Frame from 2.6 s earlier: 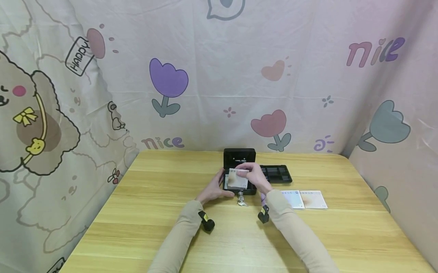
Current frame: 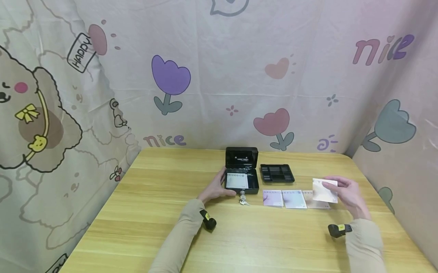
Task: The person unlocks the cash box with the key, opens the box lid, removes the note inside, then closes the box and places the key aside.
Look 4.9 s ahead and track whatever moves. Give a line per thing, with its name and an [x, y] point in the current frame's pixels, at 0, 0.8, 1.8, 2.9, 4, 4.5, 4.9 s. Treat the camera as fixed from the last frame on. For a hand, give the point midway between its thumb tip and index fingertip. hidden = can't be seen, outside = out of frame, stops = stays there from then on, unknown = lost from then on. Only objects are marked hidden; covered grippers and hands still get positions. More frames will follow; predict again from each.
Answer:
folded orange-brown banknote: [325, 190] [342, 198] [338, 200] stops
right hand: [321, 183] [335, 190] [333, 194] [332, 193] [313, 181] [298, 177] [284, 176]

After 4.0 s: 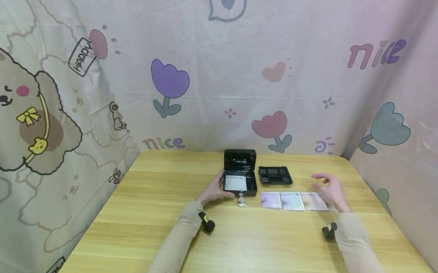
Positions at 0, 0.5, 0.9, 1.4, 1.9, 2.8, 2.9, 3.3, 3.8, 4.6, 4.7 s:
right hand: [311, 182] [296, 179] [282, 178] [265, 179] [250, 180] [231, 180] [230, 180] [227, 182] stops

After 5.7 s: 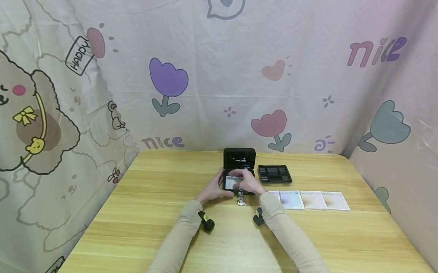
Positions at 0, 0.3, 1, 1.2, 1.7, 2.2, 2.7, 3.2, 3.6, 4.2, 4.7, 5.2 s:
folded pale green banknote: [234, 183] [234, 182] [235, 182] [235, 182] [236, 182] [236, 182] [237, 181] [239, 178] [242, 181] [255, 192] [268, 204] [276, 213]
right hand: [227, 182] [226, 181] [228, 179] [229, 178] [228, 178] [228, 178] [228, 176] [233, 170] [237, 172] [248, 183] [262, 196] [269, 205]

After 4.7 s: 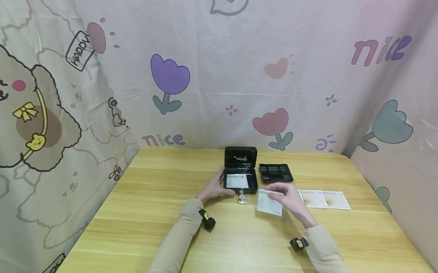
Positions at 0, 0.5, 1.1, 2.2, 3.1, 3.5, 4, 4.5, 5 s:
folded pale green banknote: [270, 202] [277, 212] [277, 217] [276, 219] [276, 219] [277, 220] [274, 223] stops
right hand: [263, 195] [271, 204] [269, 211] [267, 212] [267, 212] [266, 211] [261, 202] [256, 195] [246, 181]

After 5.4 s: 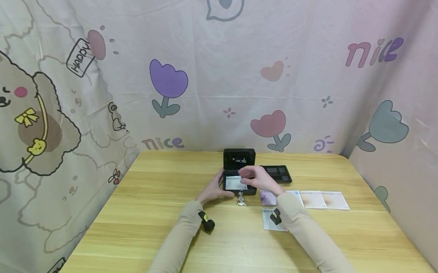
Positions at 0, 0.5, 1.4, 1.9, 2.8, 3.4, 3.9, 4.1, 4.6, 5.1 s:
right hand: [236, 178] [229, 180] [228, 182] [228, 182] [228, 182] [228, 181] [228, 179] [228, 179] [229, 179] [232, 176]

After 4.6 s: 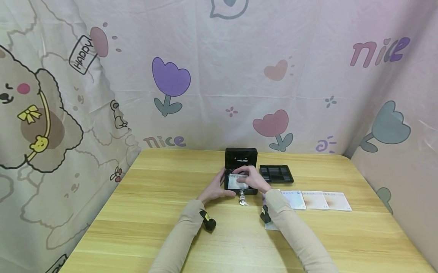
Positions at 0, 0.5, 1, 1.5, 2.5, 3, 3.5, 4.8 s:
folded pale green banknote: [237, 181] [239, 180] [240, 178] [249, 183] [282, 205] [296, 212] [302, 218] [301, 220]
right hand: [231, 179] [233, 175] [235, 170] [242, 175] [276, 197] [291, 204] [296, 209] [292, 215]

